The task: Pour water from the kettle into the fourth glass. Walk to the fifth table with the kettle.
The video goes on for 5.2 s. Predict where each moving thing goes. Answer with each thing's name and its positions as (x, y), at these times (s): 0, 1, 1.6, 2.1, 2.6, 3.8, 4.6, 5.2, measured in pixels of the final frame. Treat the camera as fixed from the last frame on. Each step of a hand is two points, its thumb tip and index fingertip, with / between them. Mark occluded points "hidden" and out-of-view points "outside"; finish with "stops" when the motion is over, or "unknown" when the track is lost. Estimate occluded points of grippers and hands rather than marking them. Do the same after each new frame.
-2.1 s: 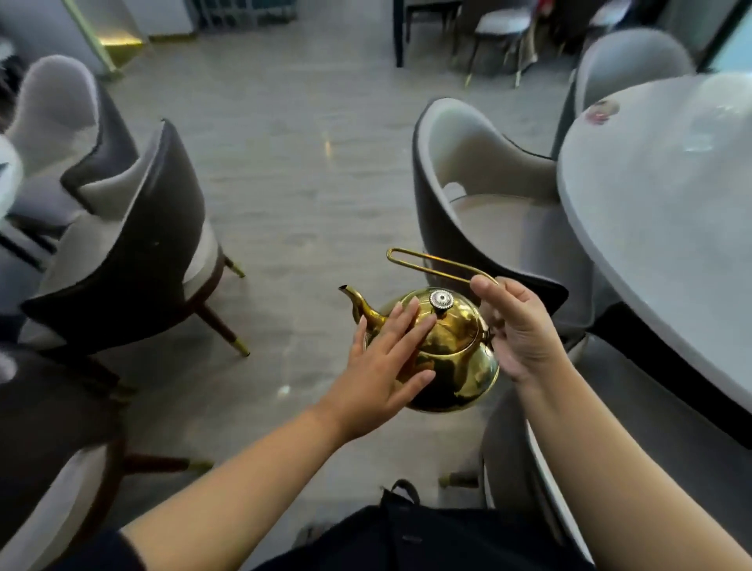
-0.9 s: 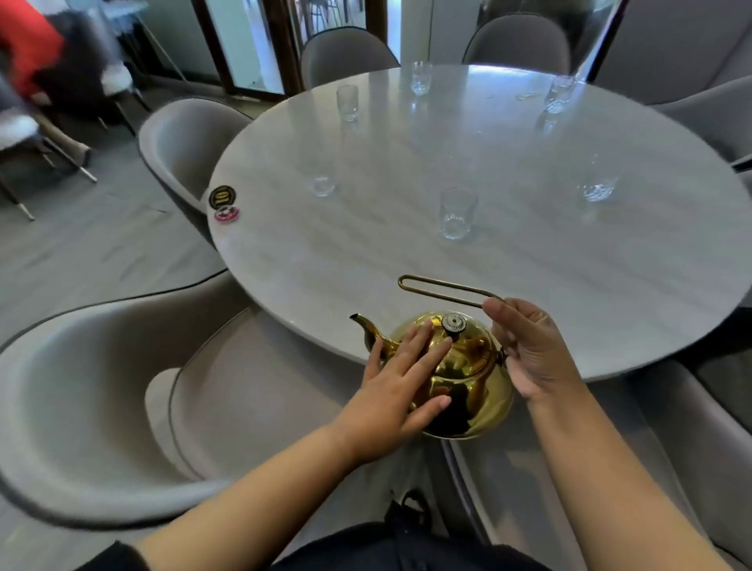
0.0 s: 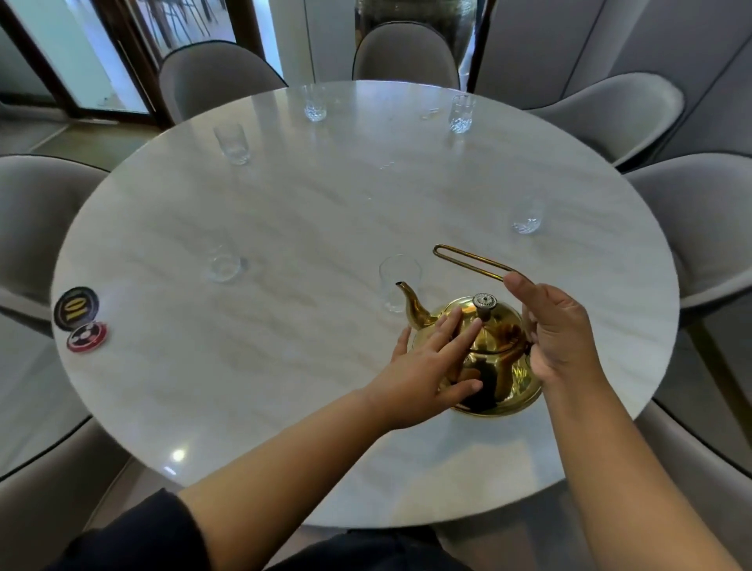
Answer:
gold metal kettle: (479, 353) (487, 295) (493, 293) (490, 291) (490, 289) (492, 287) (487, 303) (478, 399)
left hand: (479, 379)/(481, 316) (478, 321)/(475, 267) (475, 310)/(471, 265) (472, 308)/(465, 263) (471, 303)/(464, 260) (472, 300)/(465, 258) (475, 313)/(475, 273) (480, 415)/(471, 350)
right hand: (509, 277)/(544, 310) (457, 215)/(496, 243) (443, 217)/(480, 239) (433, 219)/(481, 237) (427, 217)/(473, 234) (428, 214)/(474, 231) (468, 227)/(511, 248) (510, 318)/(550, 353)

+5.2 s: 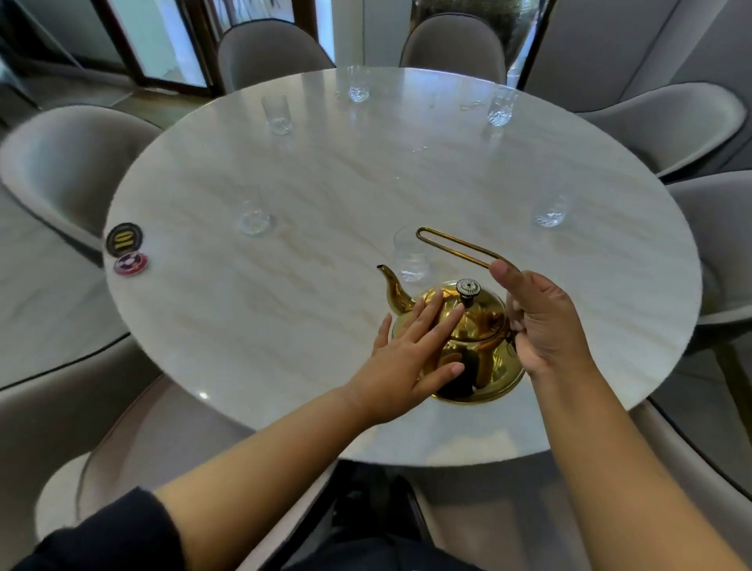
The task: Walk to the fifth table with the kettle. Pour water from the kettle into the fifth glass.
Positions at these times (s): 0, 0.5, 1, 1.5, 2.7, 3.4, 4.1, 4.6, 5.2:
gold metal kettle: (461, 341) (309, 498) outside hidden outside outside outside (97, 173) (146, 183)
left hand: (462, 362)/(462, 303) (330, 506)/(310, 431) outside unknown
right hand: (497, 264)/(530, 300) (322, 413)/(360, 457) unknown

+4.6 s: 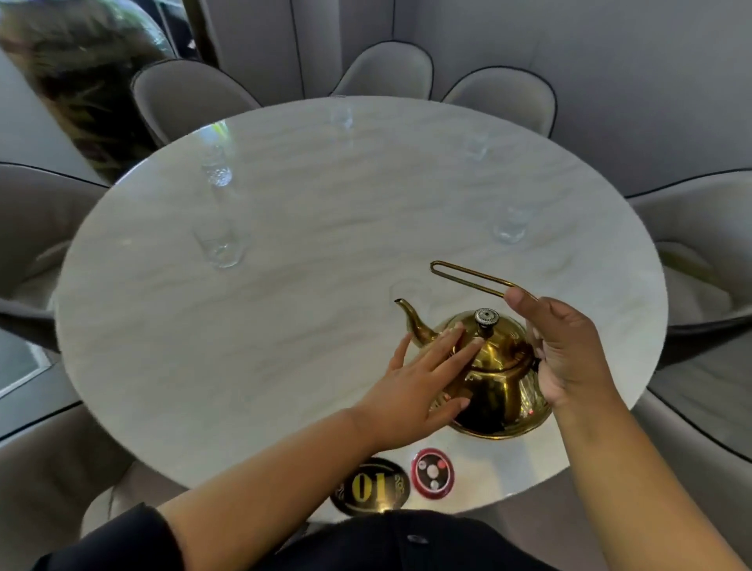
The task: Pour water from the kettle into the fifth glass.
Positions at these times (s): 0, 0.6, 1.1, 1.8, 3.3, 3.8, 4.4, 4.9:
gold metal kettle: (485, 371) (506, 324) (512, 312) (513, 311) (519, 304) (520, 305) (515, 308) (512, 321)
left hand: (471, 396)/(483, 335) (492, 362)/(494, 301) (495, 350)/(491, 290) (494, 348)/(489, 288) (494, 347)/(488, 285) (495, 346)/(488, 284) (496, 342)/(491, 286) (502, 353)/(503, 296)
right hand: (509, 294)/(547, 328) (479, 251)/(519, 279) (458, 238)/(504, 264) (451, 240)/(501, 260) (443, 242)/(494, 256) (442, 243)/(493, 256) (454, 238)/(507, 256) (508, 246)/(554, 272)

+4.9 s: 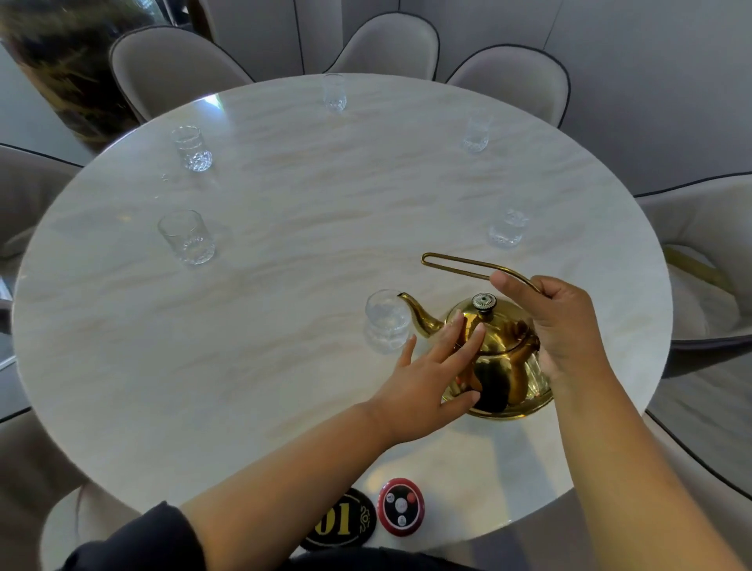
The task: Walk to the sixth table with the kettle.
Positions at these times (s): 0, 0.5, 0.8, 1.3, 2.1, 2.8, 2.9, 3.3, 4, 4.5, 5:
gold metal kettle: (491, 357) (462, 421) outside hidden hidden outside outside outside outside outside (25, 244)
left hand: (480, 388)/(485, 323) (459, 440)/(464, 372) outside/(339, 560) outside unknown
right hand: (490, 273)/(542, 305) (496, 328)/(547, 377) outside unknown

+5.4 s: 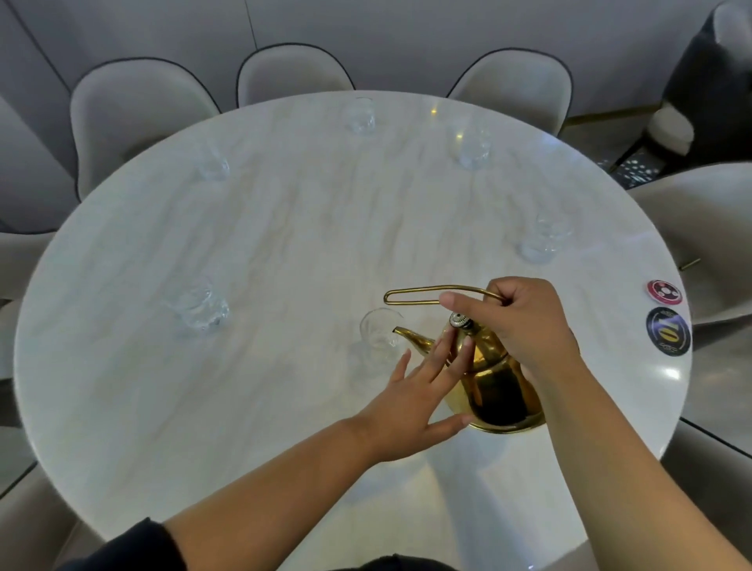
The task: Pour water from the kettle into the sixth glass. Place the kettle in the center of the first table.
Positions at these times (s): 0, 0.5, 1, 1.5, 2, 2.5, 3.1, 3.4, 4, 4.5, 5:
gold metal kettle: (493, 372) (494, 345) (490, 337) (486, 336) (487, 334) (491, 330) (491, 327) (492, 326) (487, 345) (460, 297) (366, 223)
left hand: (476, 413)/(475, 337) (472, 395)/(463, 323) (469, 387)/(455, 318) (466, 384)/(451, 314) (467, 382)/(452, 312) (470, 378)/(454, 308) (469, 375)/(454, 305) (471, 374)/(456, 303) (479, 383)/(475, 314) (469, 330)/(446, 265) (369, 222)/(349, 232)
right hand: (443, 289)/(488, 317) (410, 283)/(460, 301) (397, 279)/(454, 293) (389, 277)/(445, 292) (389, 275)/(446, 288) (387, 271)/(443, 284) (384, 272)/(442, 281) (385, 269)/(444, 279) (448, 267)/(504, 284) (473, 201)/(512, 239) (380, 160)/(391, 190)

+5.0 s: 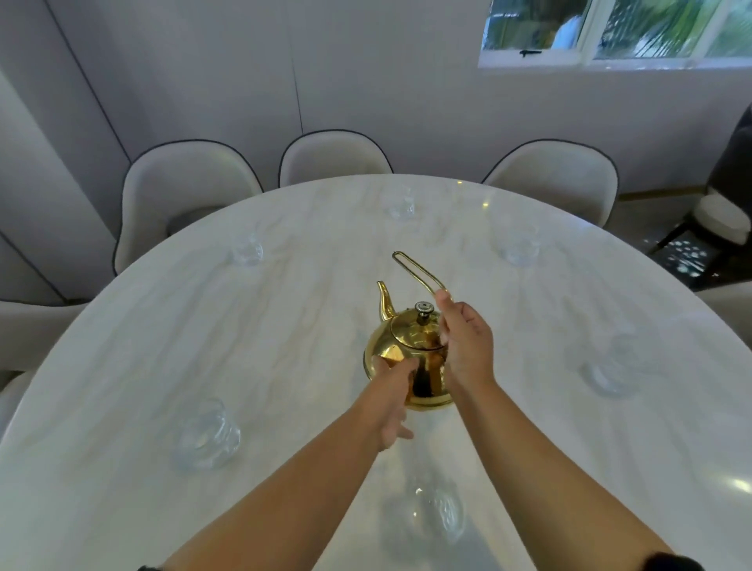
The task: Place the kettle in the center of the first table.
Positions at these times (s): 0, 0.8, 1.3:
gold metal kettle: (414, 358) (388, 300) (388, 299)
left hand: (417, 356)/(390, 355) (388, 303)/(371, 296) (390, 302)/(383, 295)
right hand: (437, 291)/(449, 328) (401, 264)/(401, 282) (404, 262)/(399, 277)

